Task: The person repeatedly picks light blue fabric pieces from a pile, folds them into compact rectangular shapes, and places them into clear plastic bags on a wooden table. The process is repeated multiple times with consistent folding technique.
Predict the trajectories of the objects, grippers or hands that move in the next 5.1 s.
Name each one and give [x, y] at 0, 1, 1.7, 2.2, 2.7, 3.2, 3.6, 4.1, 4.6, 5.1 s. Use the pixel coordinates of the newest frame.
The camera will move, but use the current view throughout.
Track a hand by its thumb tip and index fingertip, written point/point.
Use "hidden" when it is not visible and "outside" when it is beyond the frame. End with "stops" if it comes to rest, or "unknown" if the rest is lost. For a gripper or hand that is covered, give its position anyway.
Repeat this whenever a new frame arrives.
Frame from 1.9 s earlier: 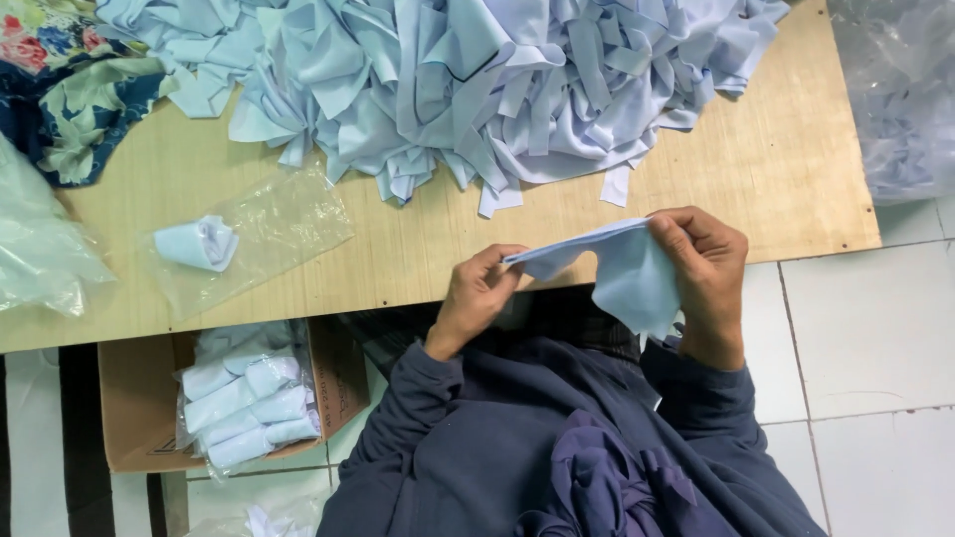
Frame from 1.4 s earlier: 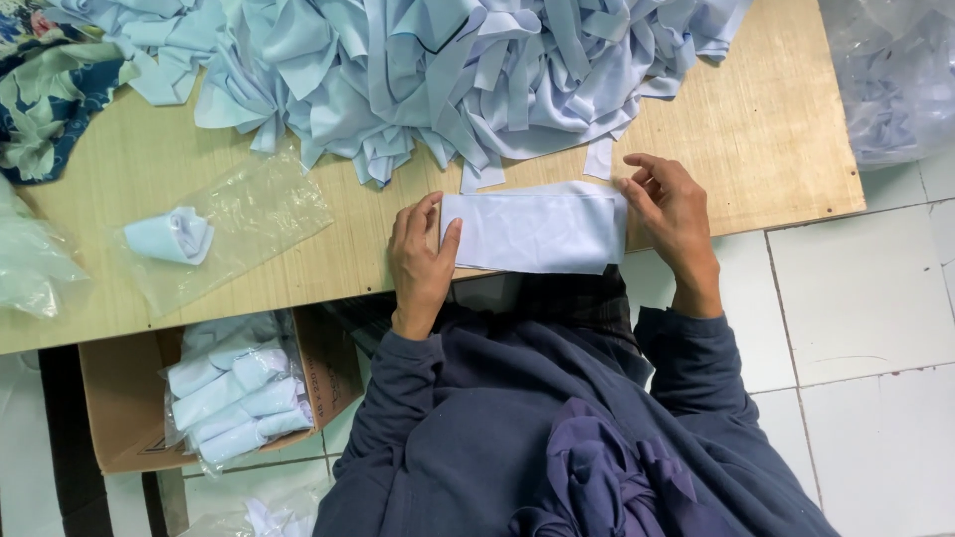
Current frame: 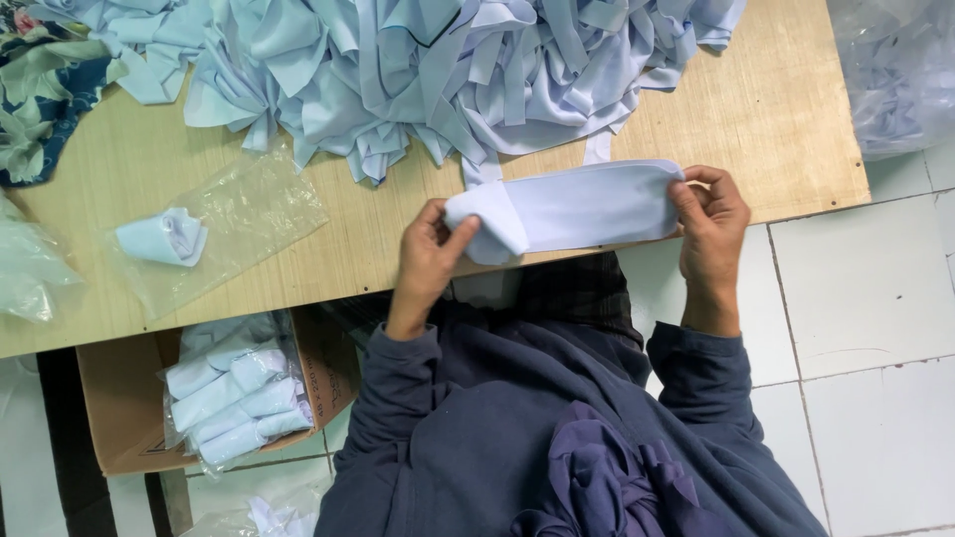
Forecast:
tapered light blue fabric scrap: hidden hidden hidden [618, 74] [725, 41] [716, 94] [737, 47] [748, 59] stops
left hand: [479, 222]/[469, 213] [396, 215]/[382, 191] [404, 211]/[388, 188] [459, 201]/[456, 183] [484, 200]/[484, 181] [525, 215]/[530, 198] [522, 217]/[526, 199] [518, 216]/[522, 200] [531, 221]/[537, 204] [512, 223]/[518, 206]
right hand: [678, 184]/[688, 174] [750, 165]/[759, 143] [719, 142]/[729, 133] [591, 96]/[601, 94] [815, 83]/[797, 76] [752, 164]/[752, 157] [726, 13]/outside [711, 50]/[724, 51] [650, 81]/[654, 73] [567, 92]/[578, 97]

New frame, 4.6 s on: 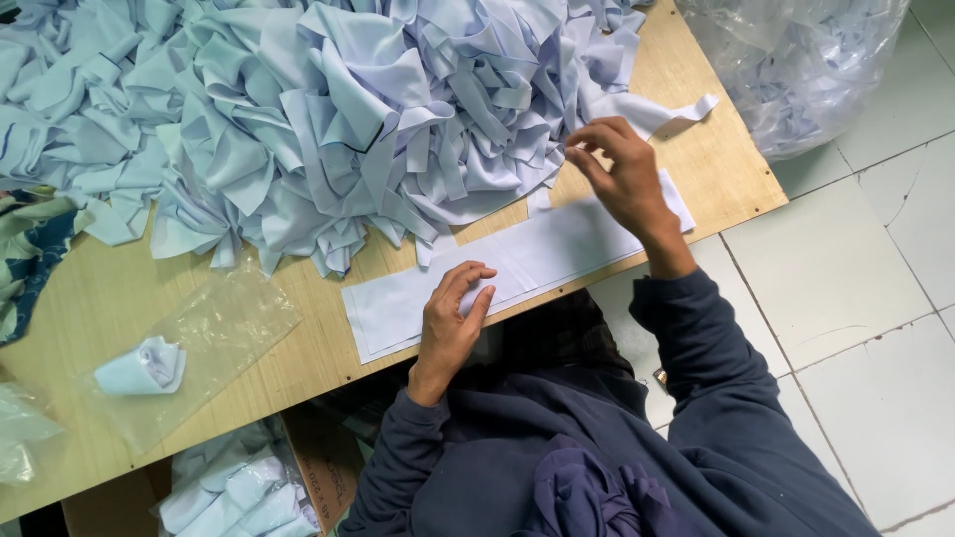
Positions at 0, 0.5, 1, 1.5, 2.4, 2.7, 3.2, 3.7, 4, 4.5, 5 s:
long creased light blue fabric strip: hidden hidden hidden hidden hidden [405, 154] [549, 149] [563, 268] [607, 260] [527, 234] [493, 266]
narrow light blue fabric ribbon: hidden [519, 142] [546, 175] [571, 141] [540, 150] stops
left hand: [492, 290]/[494, 273] [475, 295]/[477, 279] [484, 293]/[485, 278] [473, 293]/[474, 277] [484, 289]/[473, 251] [473, 294]/[459, 257] [496, 290]/[499, 259] [516, 245]/[536, 217] [455, 196]/[452, 172] [357, 253]/[313, 231] [338, 325]/[287, 313]
right hand: [567, 150]/[569, 143] [498, 173]/[508, 175] [610, 193]/[617, 191] [701, 88]/[716, 77] [482, 209]/[491, 211] [445, 208]/[460, 204] [670, 195]/[663, 210] [706, 353]/[717, 352] [786, 300]/[786, 318] [801, 195]/[786, 211] [666, 175]/[670, 161]

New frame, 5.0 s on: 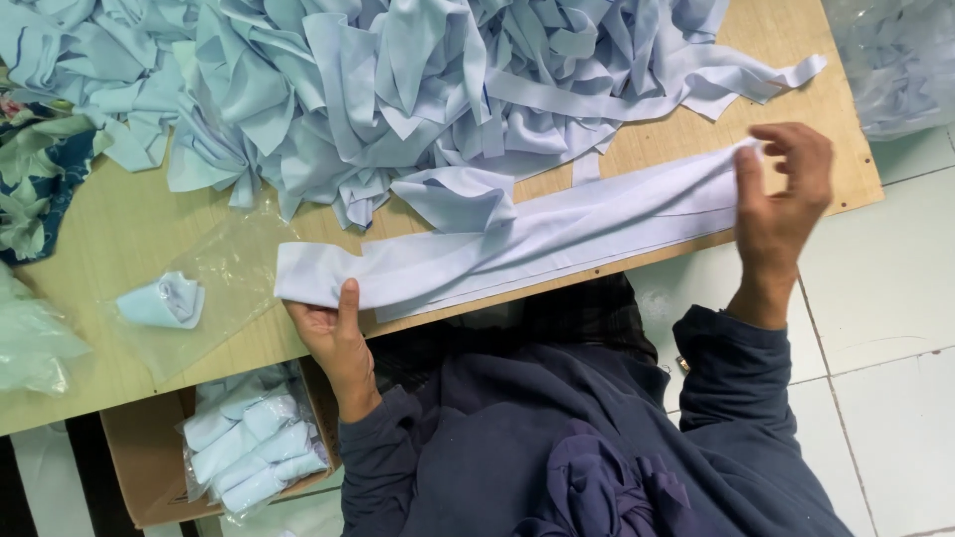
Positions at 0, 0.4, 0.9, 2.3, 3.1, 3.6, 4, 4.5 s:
long creased light blue fabric strip: [522, 236] [519, 249] [521, 232] [521, 235] [528, 239] [501, 245] [576, 221] [580, 215]
left hand: [349, 280]/[298, 261] [349, 286]/[294, 270] [342, 310]/[302, 264] [308, 281]/[301, 275] [305, 307]/[309, 302] [313, 294]/[269, 252] [523, 288]/[491, 206] [432, 251]/[410, 226]
right hand: [743, 150]/[753, 133] [484, 203]/[481, 195] [649, 0]/outside [764, 212]/[752, 202] [769, 164]/[780, 155] [717, 157]/[717, 141] [539, 228]/[527, 202] [519, 251]/[502, 228]

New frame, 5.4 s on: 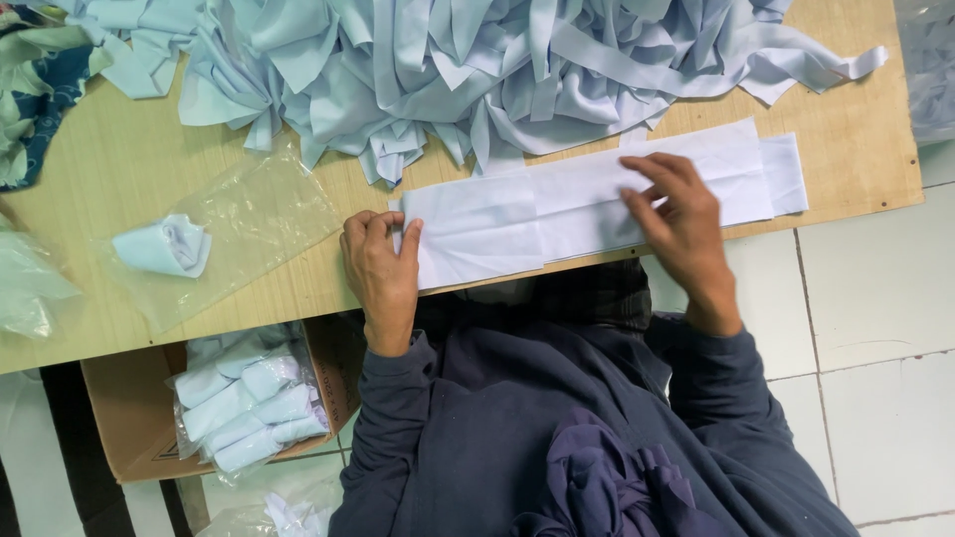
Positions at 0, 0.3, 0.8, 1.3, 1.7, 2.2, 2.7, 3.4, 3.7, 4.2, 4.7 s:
light blue rectangular fabric strip: [597, 236] [596, 230] [595, 227] [497, 225] [507, 226] [488, 224] [468, 224] [443, 227] [438, 224] stops
long creased light blue fabric strip: [582, 206] [582, 207] [577, 204] [552, 166] [531, 171] [513, 171] hidden hidden hidden hidden hidden
left hand: [417, 223]/[400, 222] [410, 226]/[393, 225] [426, 226]/[418, 214] [433, 221]/[436, 192] [442, 231]/[420, 184] [414, 235]/[381, 216] [395, 202]/[388, 186] [508, 300]/[499, 277] [486, 295]/[484, 281] [467, 286]/[457, 266] [471, 288]/[465, 269]
right hand: [626, 189]/[622, 160] [769, 167]/[796, 143] [769, 169]/[781, 163] [507, 228]/[500, 170] [598, 183]/[593, 169] [599, 209]/[560, 209] [538, 263]/[521, 262] [515, 289]/[506, 285] [511, 276]/[504, 266] [486, 257]/[475, 239] [489, 283]/[476, 259]

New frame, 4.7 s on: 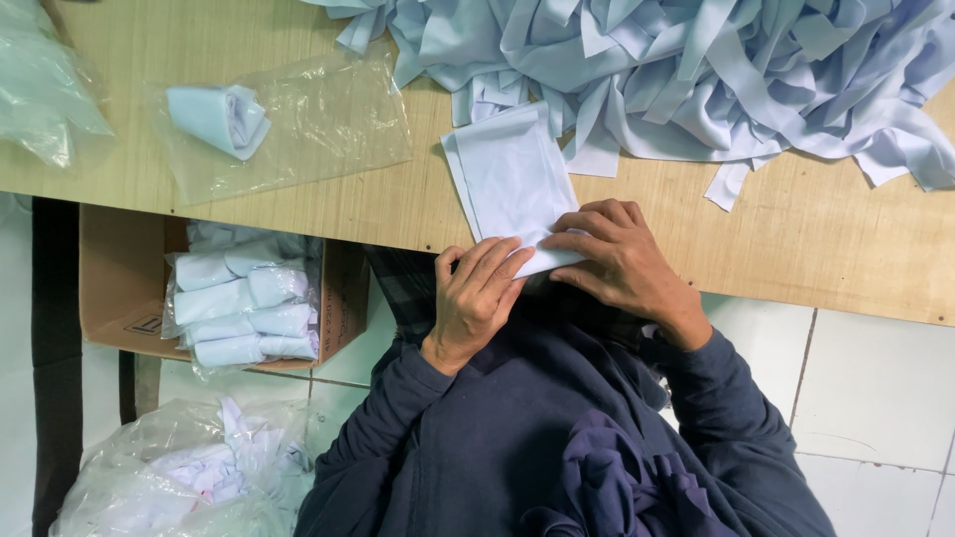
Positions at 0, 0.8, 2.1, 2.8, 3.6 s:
light blue rectangular fabric strip: [513, 188] [512, 189] [513, 200] [504, 186] [484, 192]
left hand: [527, 270]/[532, 249] [505, 236]/[503, 221] [504, 238]/[490, 208] [498, 178]/[477, 158] [499, 223]/[495, 188]
right hand: [550, 271]/[546, 242] [546, 216]/[549, 204] [539, 233]/[540, 201] [513, 187]/[519, 159] [508, 209]/[497, 195]

